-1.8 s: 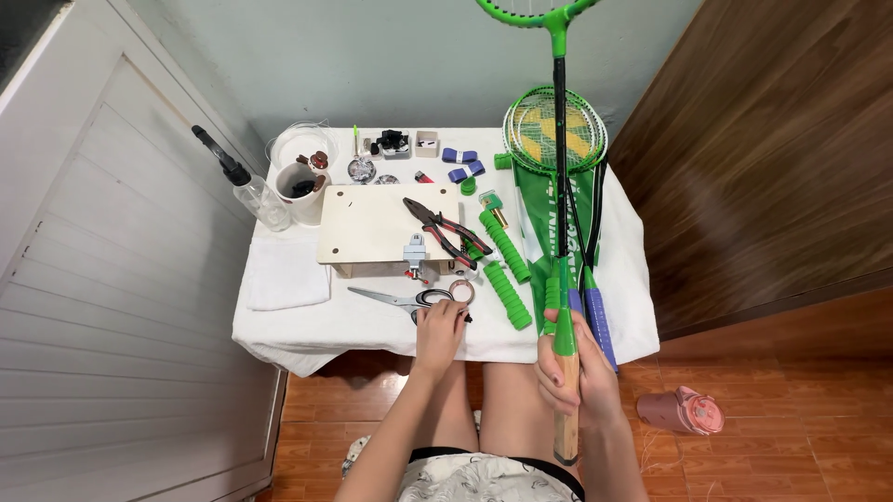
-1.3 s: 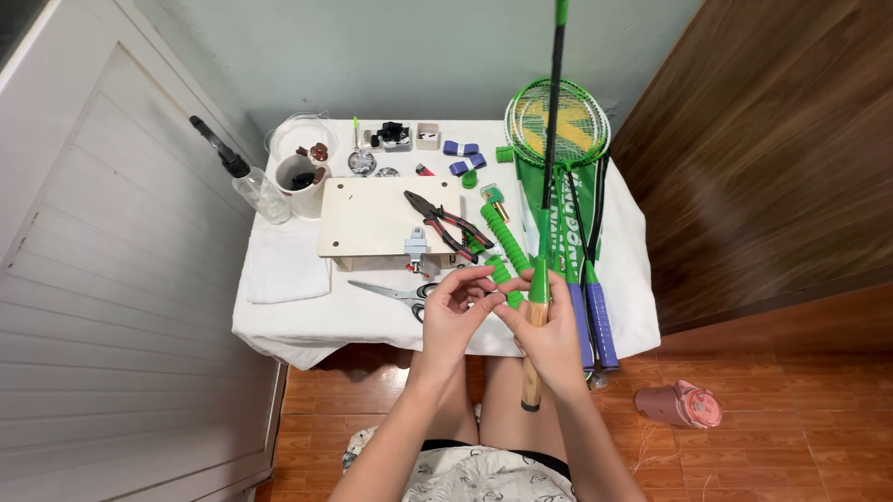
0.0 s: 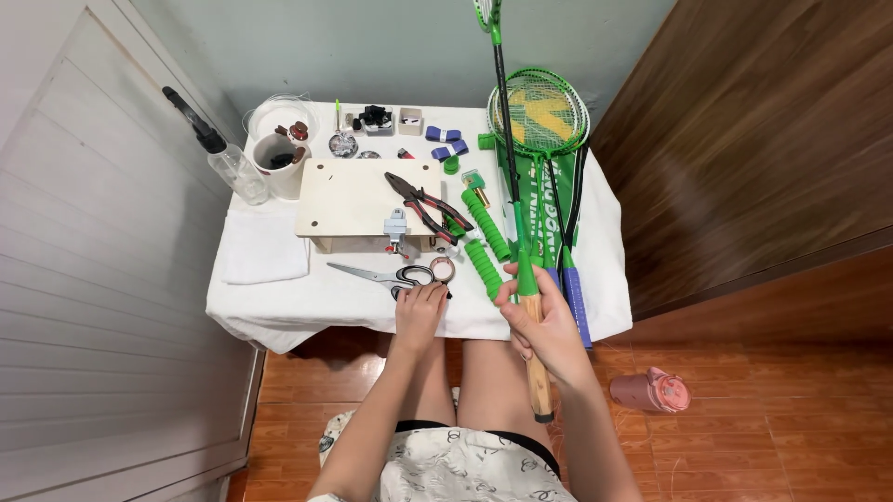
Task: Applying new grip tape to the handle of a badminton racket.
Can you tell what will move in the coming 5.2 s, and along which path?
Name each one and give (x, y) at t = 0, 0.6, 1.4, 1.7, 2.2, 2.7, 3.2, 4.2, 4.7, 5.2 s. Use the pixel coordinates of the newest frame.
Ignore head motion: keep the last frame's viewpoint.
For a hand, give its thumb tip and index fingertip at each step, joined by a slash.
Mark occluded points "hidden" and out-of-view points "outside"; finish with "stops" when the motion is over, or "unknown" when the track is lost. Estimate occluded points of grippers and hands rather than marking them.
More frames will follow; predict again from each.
green badminton racket with bare wooden handle: (508, 125) (476, 123) (492, 119) (481, 122) (464, 127) (461, 134) (459, 133) (476, 141) (488, 134) (479, 138)
left hand: (443, 297)/(443, 288) (448, 302)/(447, 293) (463, 264)/(453, 253) (473, 229)/(467, 204) (487, 235)/(480, 227) (477, 240)/(480, 235) (483, 241)/(481, 235) (484, 245)/(485, 235) (475, 232)/(483, 228) (478, 247)/(480, 226)
right hand: (501, 305)/(505, 270) (529, 294)/(496, 281) (554, 293)/(502, 297) (530, 303)/(493, 293) (511, 312)/(501, 286) (535, 313)/(493, 314) (512, 319)/(488, 302) (519, 294)/(485, 287) (519, 306)/(486, 290) (523, 311)/(484, 296)

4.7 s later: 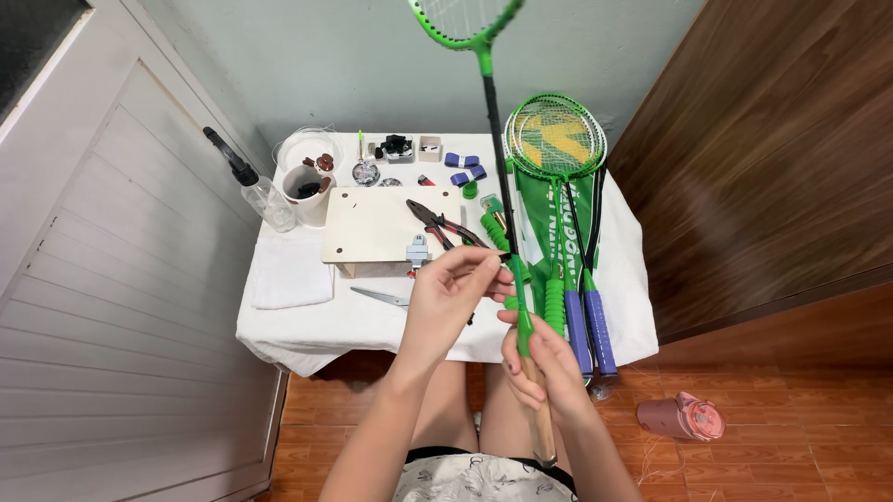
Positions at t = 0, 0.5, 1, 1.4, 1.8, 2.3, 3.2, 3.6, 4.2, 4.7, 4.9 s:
green badminton racket with bare wooden handle: (501, 166) (492, 170) (491, 172) (475, 178) (454, 188) (489, 177) (487, 180) (490, 181) (481, 187) (458, 187) (485, 178)
left hand: (490, 262)/(497, 257) (492, 277)/(494, 257) (492, 272)/(488, 258) (487, 274)/(491, 260) (472, 261)/(476, 262) (486, 272)/(491, 256) (484, 273)/(497, 265) (490, 279)/(494, 252) (490, 283)/(493, 273) (467, 257)/(465, 264) (473, 262)/(474, 263)
right hand: (534, 334)/(501, 317) (538, 340)/(499, 324) (537, 344)/(499, 324) (516, 334)/(502, 303) (502, 348)/(504, 308) (531, 336)/(502, 313) (535, 350)/(505, 321) (528, 352)/(509, 319) (524, 349)/(501, 320) (529, 331)/(496, 319) (533, 340)/(505, 315)

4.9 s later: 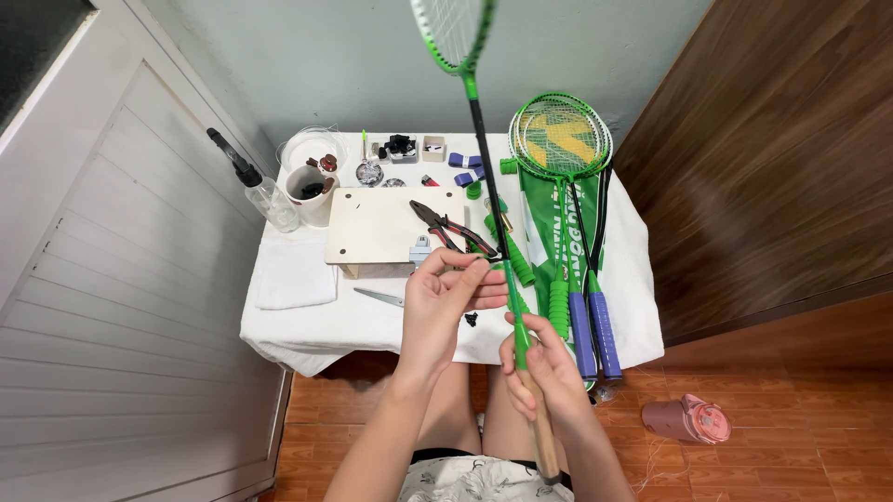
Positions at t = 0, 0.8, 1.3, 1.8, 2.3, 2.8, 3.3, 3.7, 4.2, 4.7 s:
green badminton racket with bare wooden handle: (490, 180) (489, 182) (477, 192) (457, 199) (485, 189) (500, 182) (483, 195) (479, 199) (456, 195) (464, 195)
left hand: (477, 266)/(478, 266) (496, 282)/(499, 272) (490, 281)/(487, 252) (482, 275)/(485, 277) (476, 270)/(489, 263) (487, 288)/(496, 261) (489, 289)/(481, 286) (492, 294)/(484, 273) (472, 267)/(474, 262) (467, 265)/(473, 261)
right hand: (538, 344)/(509, 318) (537, 351)/(511, 326) (536, 355)/(508, 334) (536, 340)/(511, 321) (551, 336)/(510, 330) (557, 337)/(518, 330) (546, 345)/(506, 336) (548, 352)/(507, 340) (515, 346)/(512, 320) (532, 337)/(498, 341)

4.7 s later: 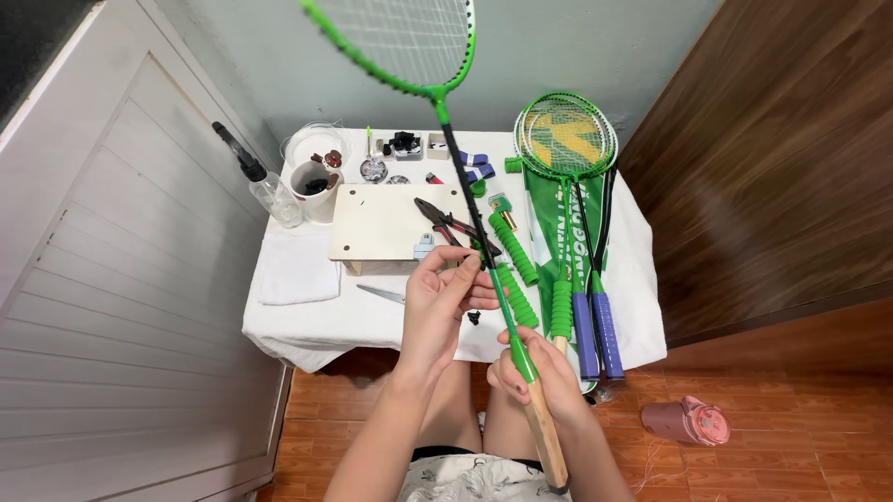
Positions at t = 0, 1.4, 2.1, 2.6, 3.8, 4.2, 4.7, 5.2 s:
green badminton racket with bare wooden handle: (467, 192) (476, 197) (420, 232) (553, 178) (526, 176) (500, 175) (477, 184) (488, 185)
left hand: (470, 263)/(475, 259) (486, 276)/(486, 270) (463, 251)/(465, 253) (475, 305)/(475, 300) (495, 270)/(494, 254) (502, 261)/(499, 246) (492, 257)/(484, 252) (489, 262)/(495, 251)
right hand: (533, 336)/(499, 339) (520, 331)/(510, 307) (497, 363)/(470, 355) (566, 332)/(536, 317) (551, 330)/(518, 319) (529, 325)/(502, 310) (516, 330)/(498, 310) (531, 334)/(497, 325)

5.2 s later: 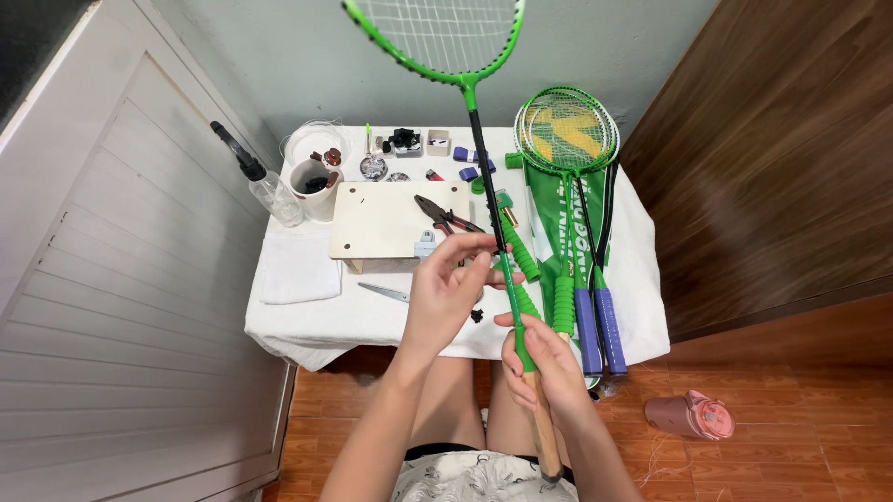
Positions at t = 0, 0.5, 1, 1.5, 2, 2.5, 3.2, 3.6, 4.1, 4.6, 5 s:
green badminton racket with bare wooden handle: (487, 181) (476, 185) (465, 186) (471, 178) (472, 191) (499, 189) (481, 196) (467, 187) (459, 190) (495, 180) (488, 182)
left hand: (488, 258)/(494, 248) (490, 259)/(481, 259) (467, 253)/(476, 262) (477, 253)/(481, 252) (479, 248)/(480, 253) (494, 266)/(500, 248) (492, 271)/(495, 260) (480, 254)/(478, 253) (466, 239)/(461, 247) (480, 258)/(484, 252) (487, 257)/(484, 251)
right hand: (531, 331)/(497, 322) (520, 337)/(493, 320) (532, 331)/(502, 337) (510, 329)/(493, 306) (514, 333)/(492, 325) (531, 329)/(514, 329) (530, 333)/(501, 336) (504, 329)/(506, 293) (503, 332)/(485, 311) (536, 326)/(501, 324) (533, 325)/(497, 324)

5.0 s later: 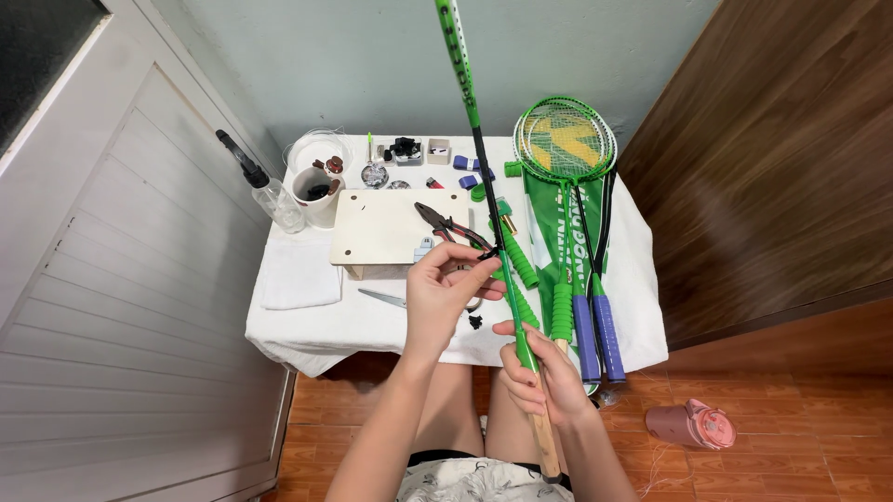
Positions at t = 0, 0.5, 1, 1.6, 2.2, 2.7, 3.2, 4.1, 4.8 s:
green badminton racket with bare wooden handle: (488, 191) (482, 191) (473, 196) (484, 195) (465, 206) (486, 194) (490, 197) (488, 197) (474, 203)
right hand: (533, 332)/(497, 331) (522, 330)/(488, 325) (521, 335)/(487, 332) (527, 335)/(491, 330) (497, 334)/(486, 308) (522, 328)/(491, 312) (522, 331)/(491, 314) (525, 334)/(494, 318) (523, 339)/(490, 327)

